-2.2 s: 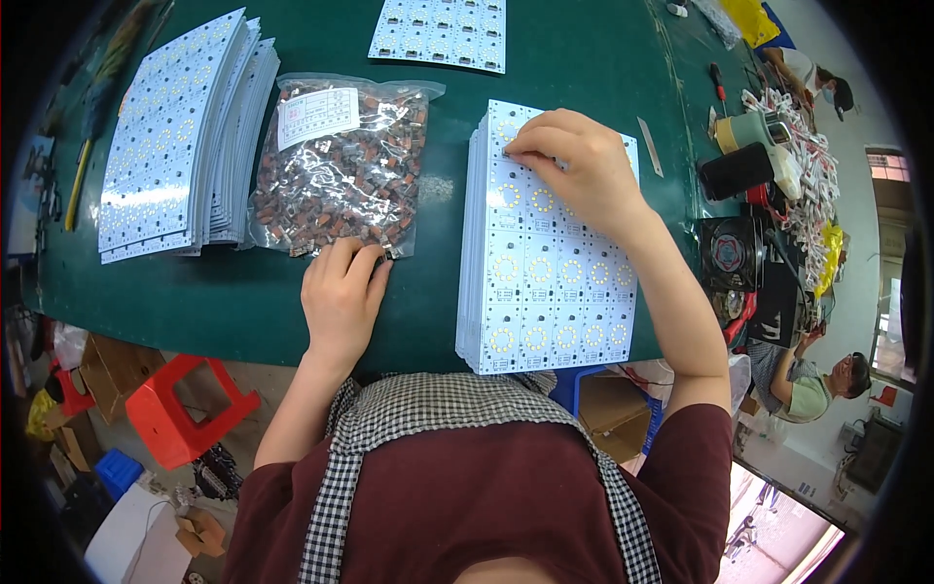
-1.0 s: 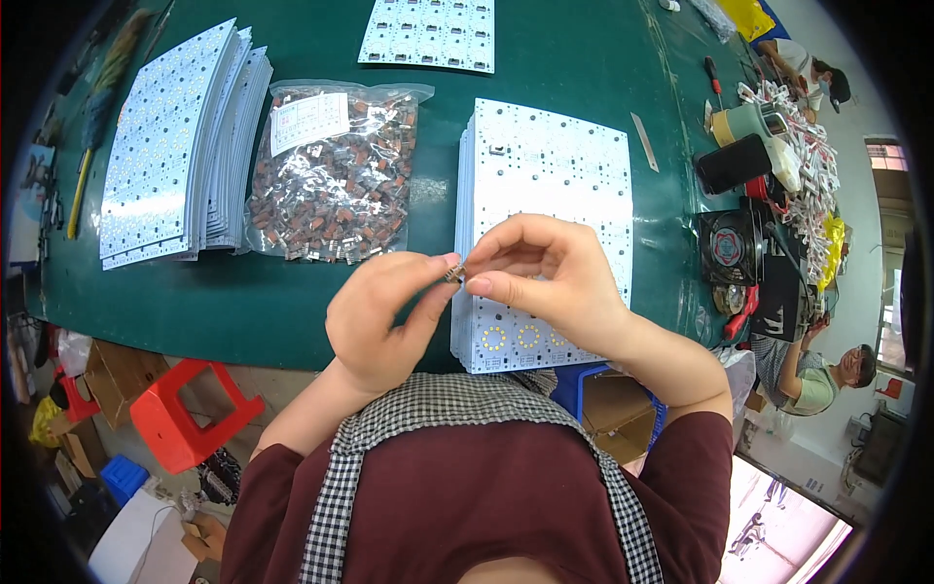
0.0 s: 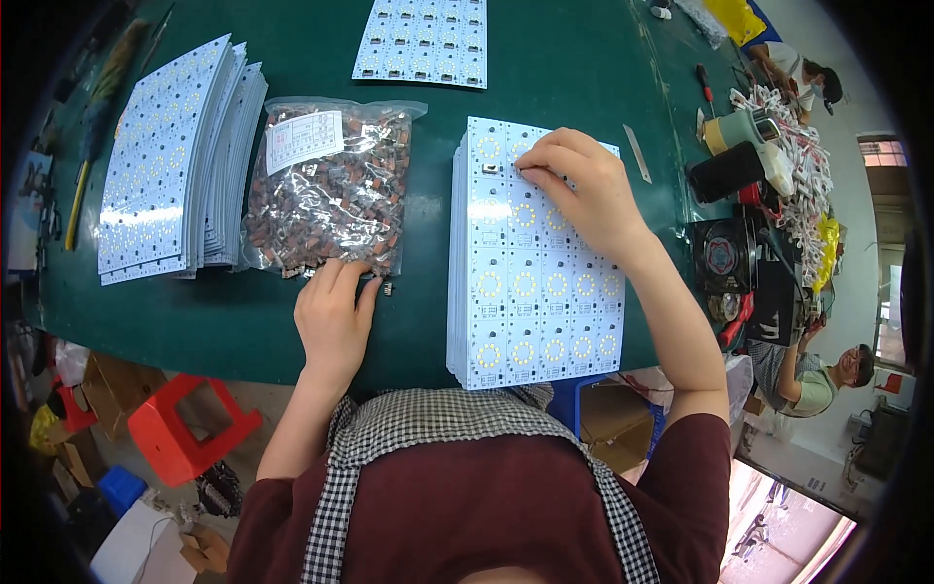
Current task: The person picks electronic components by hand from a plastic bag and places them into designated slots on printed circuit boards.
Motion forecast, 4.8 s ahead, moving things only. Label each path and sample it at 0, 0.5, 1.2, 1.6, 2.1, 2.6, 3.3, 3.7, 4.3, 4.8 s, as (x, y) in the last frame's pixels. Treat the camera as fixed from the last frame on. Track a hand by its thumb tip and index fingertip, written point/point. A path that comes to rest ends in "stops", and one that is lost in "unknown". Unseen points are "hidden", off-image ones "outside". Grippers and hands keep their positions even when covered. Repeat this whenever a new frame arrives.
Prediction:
small brown and silver component: hidden (365, 285) (429, 316) (480, 325) (479, 319) stops
left hand: (374, 282)/(363, 272) (365, 297)/(354, 288) (423, 324)/(417, 310) (468, 334)/(473, 316) (470, 332)/(480, 305) (469, 330)/(481, 301) (471, 326)/(483, 296) (473, 326)/(483, 300) stops

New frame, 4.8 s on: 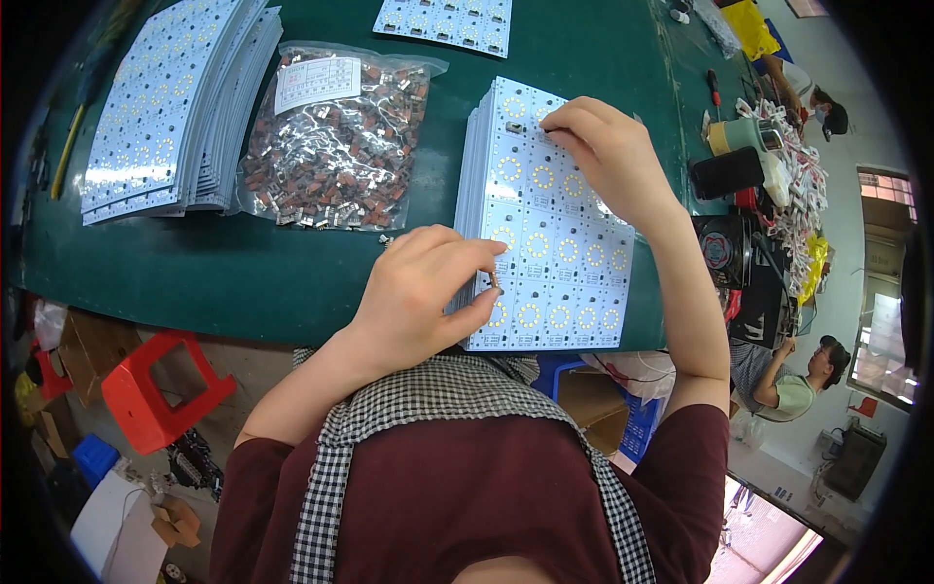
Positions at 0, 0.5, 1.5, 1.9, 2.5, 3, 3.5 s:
small brown and silver component: (546, 133) (545, 194) (519, 214) (526, 213) (548, 134) (539, 137) (538, 138)
small brown and silver component: (493, 280) (486, 201) (482, 209) (483, 207) hidden hidden hidden
left hand: (483, 288)/(489, 264) (490, 211)/(492, 191) (506, 221)/(497, 217) (505, 217)/(498, 211) (511, 279)/(535, 262) (508, 271)/(530, 252) (507, 273)/(531, 252)
right hand: (560, 139)/(553, 125) (560, 192)/(526, 175) (533, 218)/(516, 199) (542, 212)/(516, 196) (563, 138)/(555, 125) (554, 140)/(549, 130) (552, 144)/(548, 135)

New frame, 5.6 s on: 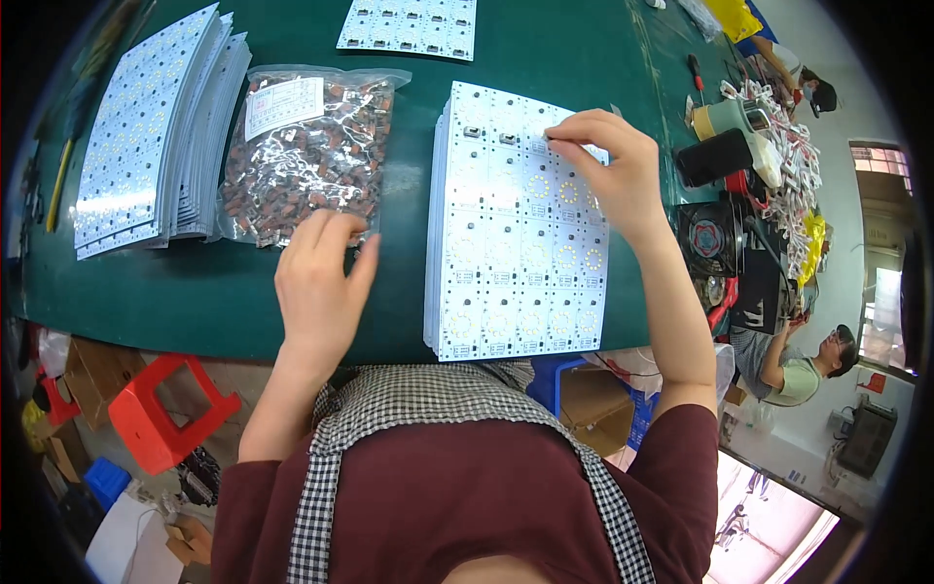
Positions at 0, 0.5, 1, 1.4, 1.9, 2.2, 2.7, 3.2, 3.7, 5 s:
small brown and silver component: hidden hidden hidden hidden (442, 234) (452, 259) (457, 272) (471, 271) (477, 272) (559, 139)
left hand: (377, 245)/(363, 229) (364, 264)/(356, 256) (362, 270)/(355, 265) (351, 262)/(346, 251) (435, 249)/(432, 235) (445, 267)/(443, 254) (458, 280)/(454, 263) (464, 288)/(464, 265) (467, 287)/(464, 270) (356, 274)/(346, 257)

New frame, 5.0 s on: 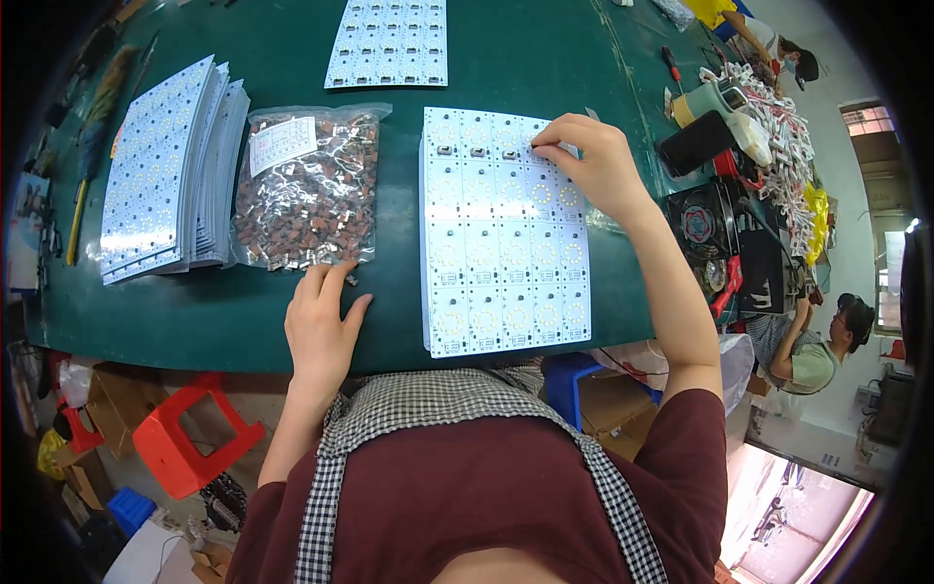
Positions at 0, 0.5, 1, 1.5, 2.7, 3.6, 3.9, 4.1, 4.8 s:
left hand: (361, 290)/(349, 275) (354, 286)/(351, 274) (348, 288)/(347, 275) (348, 287)/(348, 274) (339, 288)/(338, 276) (452, 272)/(462, 251) (391, 223)/(393, 177) (399, 183)/(400, 138) (308, 179)/(282, 91)
right hand: (545, 148)/(540, 143) (548, 158)/(544, 150) (549, 156)/(545, 150) (547, 157)/(544, 150) (542, 155)/(536, 152) (561, 170)/(555, 139) (605, 425)/(602, 421) (490, 503)/(489, 502) (525, 392)/(526, 399)

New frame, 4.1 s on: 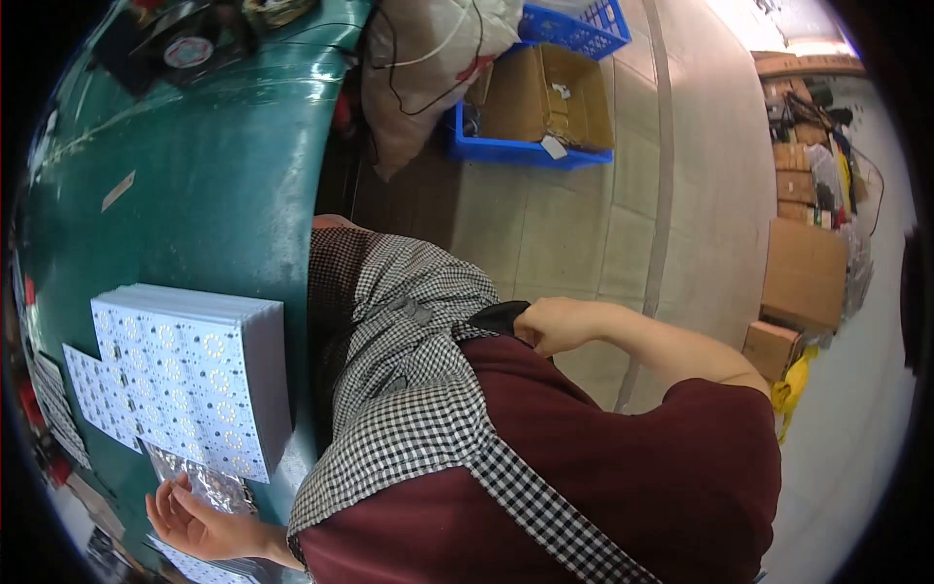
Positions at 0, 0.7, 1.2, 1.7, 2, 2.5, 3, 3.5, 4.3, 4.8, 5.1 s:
small brown and silver component: hidden hidden hidden hidden (216, 505) (218, 508) (217, 523) (190, 503) (111, 340) (115, 334) (116, 333)
left hand: (170, 492)/(148, 491) (187, 535)/(155, 552) (166, 532)/(136, 533) (218, 492)/(191, 497) (233, 487)/(210, 501) (235, 488)/(214, 498) (234, 476)/(198, 503) (213, 448)/(170, 481) (260, 461)/(246, 471) (256, 457)/(248, 460) (254, 458)/(248, 460)
right hand: (533, 356)/(534, 353) (383, 306)/(399, 299) (383, 308)/(390, 305) (494, 286)/(489, 286) (487, 265)/(481, 271) (449, 306)/(469, 283) (223, 458)/(219, 452) (194, 447)/(195, 438) (118, 303)/(113, 307) (122, 295)/(118, 300) (122, 294)/(118, 298)

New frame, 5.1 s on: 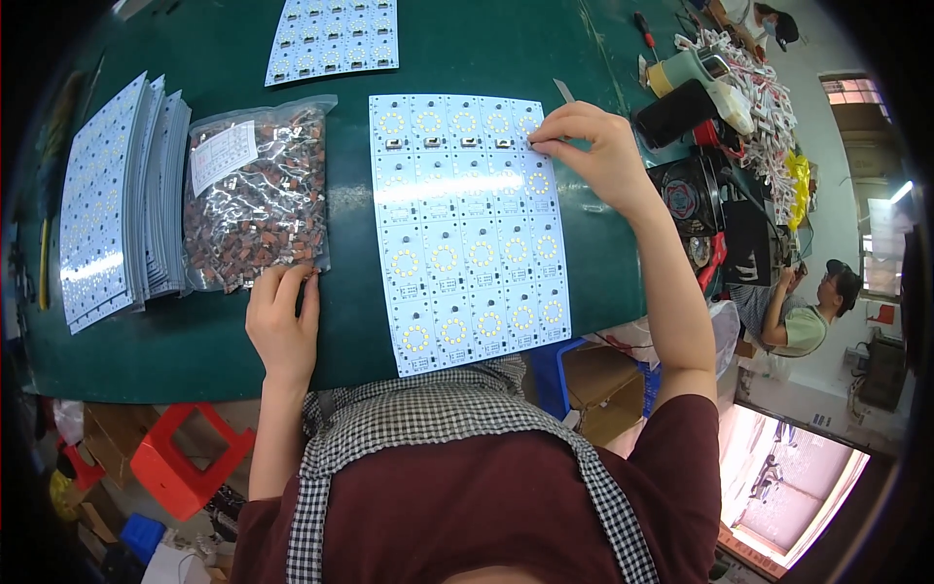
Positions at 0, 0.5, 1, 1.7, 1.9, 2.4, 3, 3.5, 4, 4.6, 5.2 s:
small brown and silver component: hidden (309, 267) (311, 271) (457, 273) (450, 278) (460, 259) (435, 259) (396, 298) (415, 305) (411, 208) (411, 208)
left hand: (309, 278)/(305, 270) (306, 281)/(301, 273) (308, 285)/(303, 278) (444, 284)/(456, 263) (438, 288)/(448, 269) (444, 274)/(458, 254) (420, 280)/(422, 254) (396, 304)/(389, 284) (404, 329)/(382, 309) (325, 281)/(319, 270) (328, 278)/(318, 272)
right hand: (544, 144)/(538, 136) (546, 147)/(541, 139) (546, 145)/(540, 138) (522, 141)/(512, 132) (516, 148)/(507, 136) (558, 143)/(554, 131) (453, 274)/(439, 239) (412, 293)/(403, 281) (429, 309)/(420, 294) (428, 207)/(420, 199) (428, 206)/(422, 202)

